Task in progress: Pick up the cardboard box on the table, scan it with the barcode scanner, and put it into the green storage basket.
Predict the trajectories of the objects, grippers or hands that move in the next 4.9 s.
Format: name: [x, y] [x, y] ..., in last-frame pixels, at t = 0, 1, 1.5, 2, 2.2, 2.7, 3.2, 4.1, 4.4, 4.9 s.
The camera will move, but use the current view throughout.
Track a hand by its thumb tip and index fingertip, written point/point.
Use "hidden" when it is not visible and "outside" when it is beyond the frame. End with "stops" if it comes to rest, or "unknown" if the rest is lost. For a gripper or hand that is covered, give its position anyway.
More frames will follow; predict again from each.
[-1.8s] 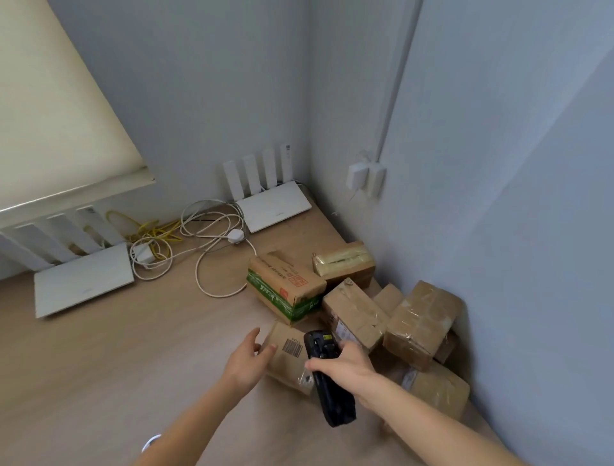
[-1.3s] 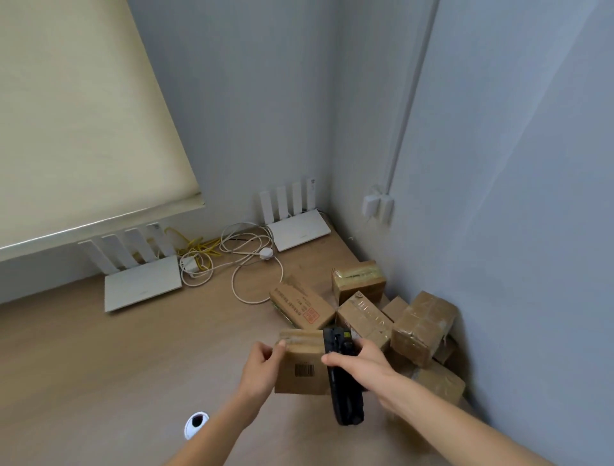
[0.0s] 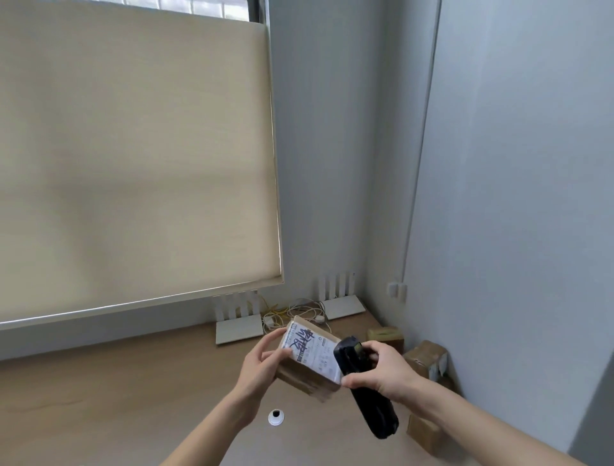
black handheld barcode scanner: [366, 387] [366, 378] [348, 383] [298, 419] outside hidden hidden hidden hidden hidden
small cardboard box with black writing on its label: [311, 356] [254, 346] [244, 358] [203, 399] outside hidden hidden hidden hidden hidden
left hand: [292, 354]/[292, 333] [232, 343]/[236, 317] [221, 356]/[222, 326] [174, 403]/[163, 363] outside/[32, 432] unknown
right hand: [341, 390]/[352, 353] [348, 397]/[349, 365] [329, 404]/[326, 365] [268, 442]/[266, 390] outside/[163, 462] unknown

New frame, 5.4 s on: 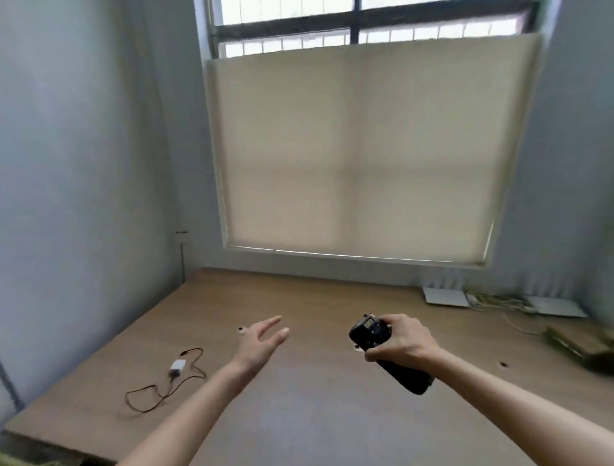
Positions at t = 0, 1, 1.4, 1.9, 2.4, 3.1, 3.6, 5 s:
black handheld barcode scanner: [391, 355] outside outside outside [612, 355] outside outside outside
cardboard box with green tape: hidden [580, 341] [580, 341] [580, 341] [573, 345] [575, 308] [583, 275] [571, 272]
left hand: [287, 334]/[283, 321] outside/[601, 323] [596, 323]/[576, 320] [578, 321]/[563, 317] [567, 327]/[550, 323] [547, 297]/[545, 299] [549, 275]/[542, 268] [522, 264]/[509, 258]
right hand: [366, 358]/[372, 338] outside outside [612, 344]/outside [597, 344]/[608, 348] [608, 312]/outside outside outside/[605, 287]

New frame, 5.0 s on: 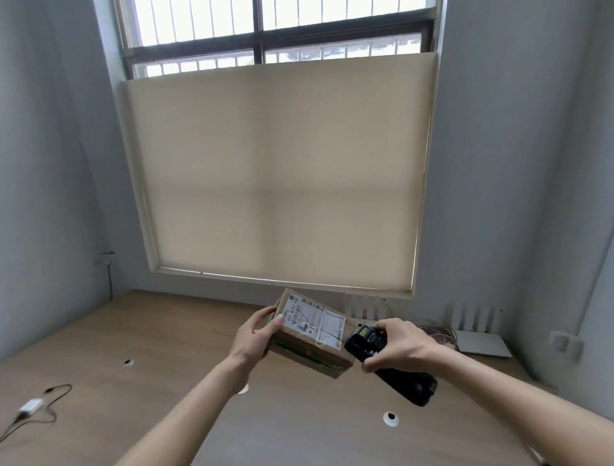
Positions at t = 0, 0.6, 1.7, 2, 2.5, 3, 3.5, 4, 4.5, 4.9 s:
black handheld barcode scanner: [390, 365] [48, 438] outside outside outside outside outside outside outside outside
cardboard box with green tape: [313, 333] outside outside outside outside outside hidden hidden hidden hidden
left hand: [283, 319]/[280, 310] outside outside outside outside outside outside [304, 453]/[311, 441] [489, 444]/[482, 436] [537, 442]/[525, 439]
right hand: [364, 369]/[370, 351] [1, 455]/[33, 430] outside outside outside outside outside/[68, 434] outside outside outside

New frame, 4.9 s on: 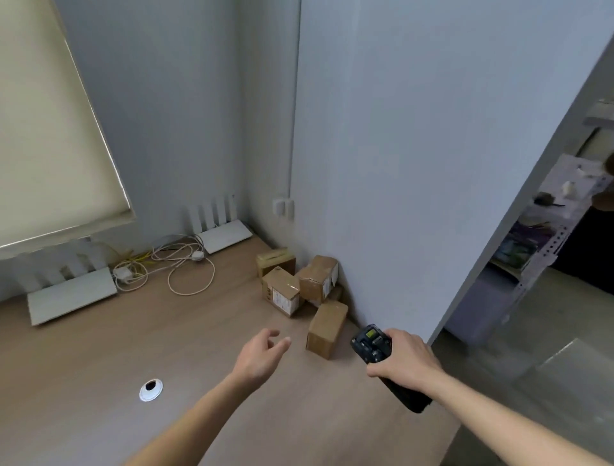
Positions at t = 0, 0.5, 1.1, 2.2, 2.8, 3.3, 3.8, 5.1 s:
black handheld barcode scanner: [390, 369] [355, 317] [358, 323] [377, 377] [358, 370] [323, 404] outside hidden
taped cardboard box with a large white label: [327, 329] [327, 329] [331, 340] [296, 373] [217, 444] outside hidden hidden
left hand: [289, 335]/[279, 333] [310, 331]/[300, 338] [306, 340]/[312, 348] [241, 364]/[240, 342] [132, 411]/[134, 393] outside unknown
right hand: [367, 374]/[378, 353] [342, 326]/[346, 309] [345, 328]/[344, 313] [360, 414]/[333, 352] [353, 429]/[309, 363] outside/[256, 401] unknown

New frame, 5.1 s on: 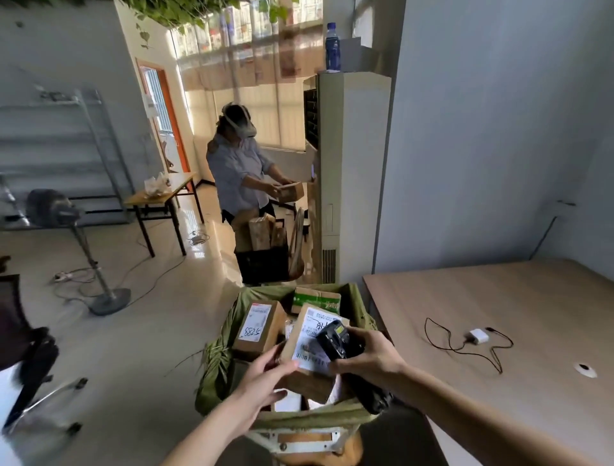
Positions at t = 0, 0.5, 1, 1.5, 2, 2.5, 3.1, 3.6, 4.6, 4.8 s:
black handheld barcode scanner: [354, 367] [338, 328] [357, 329] [492, 379] hidden hidden hidden hidden hidden hidden
taped cardboard box with a large white label: [313, 352] [310, 337] [306, 343] [306, 337] stops
left hand: [303, 367]/[284, 341] [304, 338]/[290, 330] [291, 319]/[287, 312] [379, 298]/[378, 285] unknown
right hand: [328, 373]/[334, 347] [318, 330]/[322, 314] [339, 332]/[345, 312] [453, 368]/[474, 343] unknown

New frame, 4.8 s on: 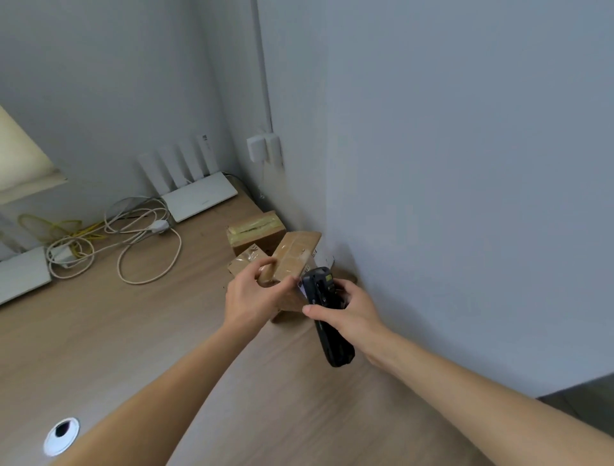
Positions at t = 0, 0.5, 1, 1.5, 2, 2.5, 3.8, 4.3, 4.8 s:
black handheld barcode scanner: [328, 317] [249, 408] hidden hidden hidden hidden hidden hidden hidden
taped cardboard box with two white labels: [299, 264] [171, 354] hidden hidden hidden hidden hidden hidden hidden
left hand: [295, 274]/[276, 257] [127, 342]/[141, 340] unknown
right hand: [302, 308]/[321, 285] [196, 419]/[236, 337] unknown

